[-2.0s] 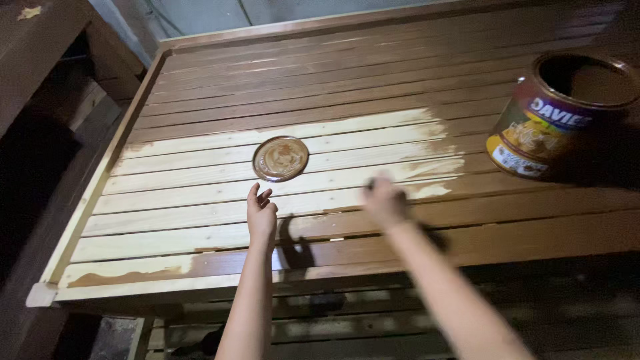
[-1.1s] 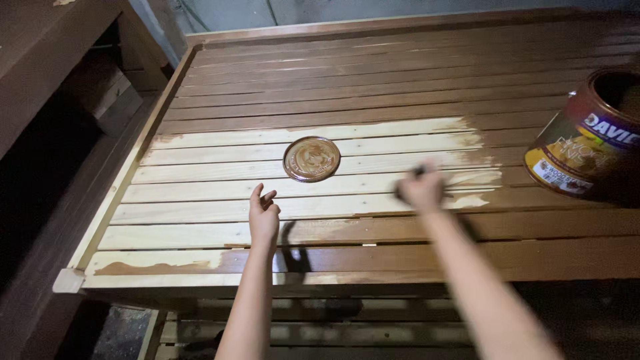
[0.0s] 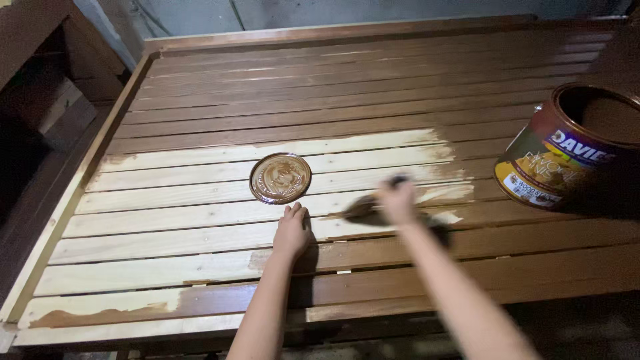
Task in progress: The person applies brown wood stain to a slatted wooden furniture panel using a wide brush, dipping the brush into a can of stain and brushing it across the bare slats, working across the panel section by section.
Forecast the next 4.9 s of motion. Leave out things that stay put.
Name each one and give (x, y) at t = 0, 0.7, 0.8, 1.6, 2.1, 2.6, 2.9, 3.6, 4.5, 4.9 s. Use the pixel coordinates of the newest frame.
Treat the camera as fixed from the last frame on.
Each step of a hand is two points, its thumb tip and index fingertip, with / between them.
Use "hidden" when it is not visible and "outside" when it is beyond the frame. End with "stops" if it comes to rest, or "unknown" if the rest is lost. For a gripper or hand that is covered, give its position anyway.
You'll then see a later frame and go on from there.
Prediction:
round metal can lid: (280, 178) (282, 179) (282, 179) (296, 179) (331, 169) (336, 171) (339, 168) (433, 191) (557, 243) (557, 243)
wide paintbrush with yellow handle: (374, 200) (365, 198) (351, 205) (399, 190) (404, 182) (388, 187) (388, 189) (563, 204) (567, 209) (435, 191)
left hand: (306, 220)/(305, 208) (267, 209)/(257, 203) (264, 207)/(255, 202) (264, 183)/(261, 190) (304, 178)/(297, 183) (303, 169)/(298, 176) (310, 175)/(316, 174) (372, 188)/(379, 184) (446, 213)/(440, 207) (304, 217)/(295, 207)
right hand: (384, 184)/(388, 190) (364, 194)/(375, 191) (357, 191)/(367, 192) (409, 174)/(419, 172) (408, 170)/(420, 164) (384, 152)/(382, 157) (383, 156)/(380, 160) (587, 161)/(572, 163) (603, 184)/(605, 191) (429, 178)/(443, 178)

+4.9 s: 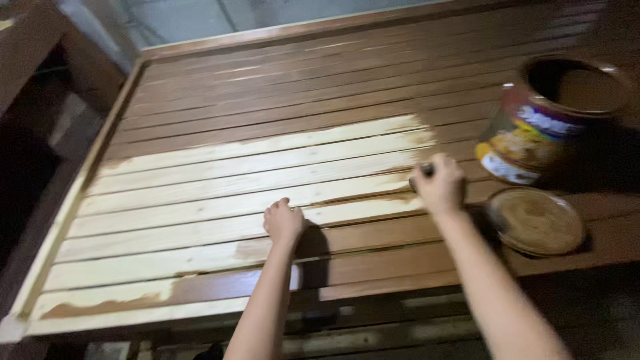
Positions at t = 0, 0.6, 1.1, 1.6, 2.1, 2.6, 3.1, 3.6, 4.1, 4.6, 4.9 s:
wide paintbrush with yellow handle: (420, 176) (458, 172) (327, 181) (471, 150) (396, 169) (455, 152) (429, 182) (395, 205) (380, 211) (374, 209) (473, 192)
left hand: (297, 209)/(288, 200) (287, 211)/(272, 198) (292, 199)/(278, 186) (293, 199)/(279, 186) (289, 198)/(277, 184) (288, 199)/(276, 185) (286, 199)/(274, 185) (286, 198)/(275, 184) stops
right hand: (414, 164)/(427, 163) (463, 151)/(476, 154) (334, 170)/(344, 172) (465, 136)/(469, 141) (402, 147)/(408, 150) (459, 141)/(467, 145) (441, 179)/(450, 183) (403, 211)/(414, 217) (386, 218)/(390, 220) (374, 219)/(377, 223) (457, 195)/(463, 200)

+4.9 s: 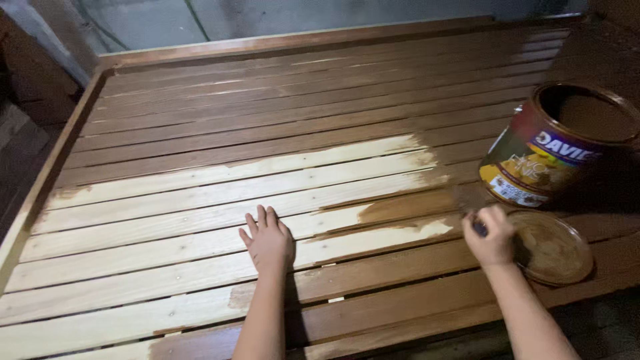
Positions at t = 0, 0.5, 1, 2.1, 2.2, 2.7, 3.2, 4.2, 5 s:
wide paintbrush with yellow handle: (472, 213) (379, 222) (328, 234) (453, 206) (409, 216) (453, 221) (337, 260) (470, 228) (412, 248)
left hand: (279, 223)/(267, 208) (279, 224)/(268, 208) (277, 223)/(269, 209) (268, 242)/(261, 224) (269, 243)/(262, 223) (269, 241)/(261, 221) (268, 240)/(259, 221) (271, 242)/(261, 223) (273, 239)/(262, 221)
right hand: (456, 216)/(462, 221) (381, 245)/(385, 248) (333, 248)/(335, 256) (438, 212)/(446, 211) (400, 218)/(403, 219) (439, 228)/(445, 228) (346, 272)/(349, 273) (456, 233)/(463, 234) (443, 247)/(440, 236)

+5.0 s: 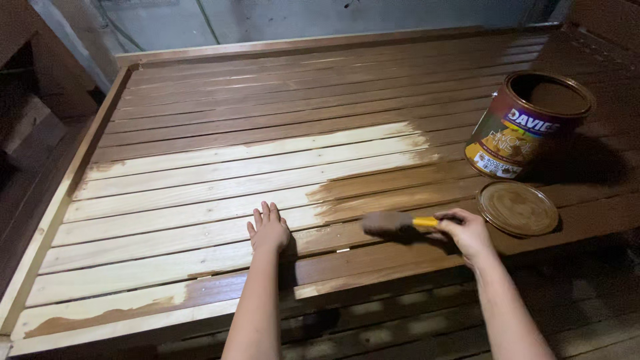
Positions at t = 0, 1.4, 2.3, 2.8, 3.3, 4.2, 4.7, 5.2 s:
wide paintbrush with yellow handle: (408, 223) (374, 244) (416, 227) (477, 233) (479, 227) (353, 233) (402, 206) (453, 195)
right hand: (436, 221)/(433, 213) (392, 258)/(398, 263) (427, 243)/(429, 237) (471, 245)/(477, 238) (474, 241)/(480, 234) (367, 247)/(373, 247) (403, 219)/(408, 225) (435, 213)/(444, 214)

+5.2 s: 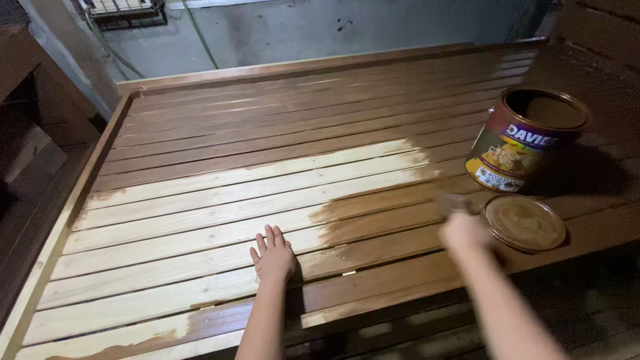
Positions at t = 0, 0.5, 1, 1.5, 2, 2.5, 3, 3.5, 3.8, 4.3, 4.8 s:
wide paintbrush with yellow handle: (456, 210) (462, 209) (392, 219) (349, 232) (371, 210) (424, 183) (447, 185) (427, 195) (394, 211) (464, 197) (431, 221)
left hand: (286, 242)/(275, 226) (284, 245)/(272, 228) (288, 232)/(275, 219) (290, 223)/(279, 209) (290, 222)/(279, 207) (291, 222)/(279, 207) (291, 223)/(279, 208) (286, 223)/(275, 210) (283, 222)/(275, 209) (262, 244)/(250, 227) (280, 237)/(270, 218)
right hand: (439, 229)/(448, 229) (453, 222)/(456, 215) (412, 235)/(413, 227) (365, 245)/(370, 241) (380, 226)/(383, 222) (419, 201)/(424, 205) (444, 193)/(449, 193) (432, 211)/(435, 203) (400, 222)/(403, 230) (460, 207)/(463, 204) (433, 232)/(437, 225)

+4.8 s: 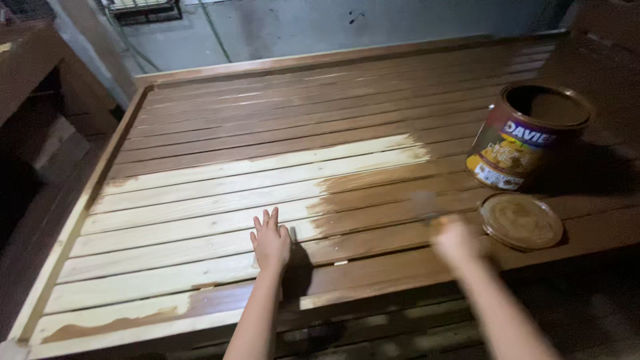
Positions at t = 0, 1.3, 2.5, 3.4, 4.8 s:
wide paintbrush with yellow handle: (432, 217) (387, 252) (325, 269) (415, 176) (333, 176)
left hand: (282, 227)/(274, 209) (288, 229)/(282, 210) (278, 232)/(272, 214) (295, 221)/(285, 208) (292, 209)/(282, 195)
right hand: (433, 228)/(438, 221) (402, 262)/(404, 256) (339, 278)/(347, 271) (436, 164)/(436, 167) (328, 170)/(330, 174)

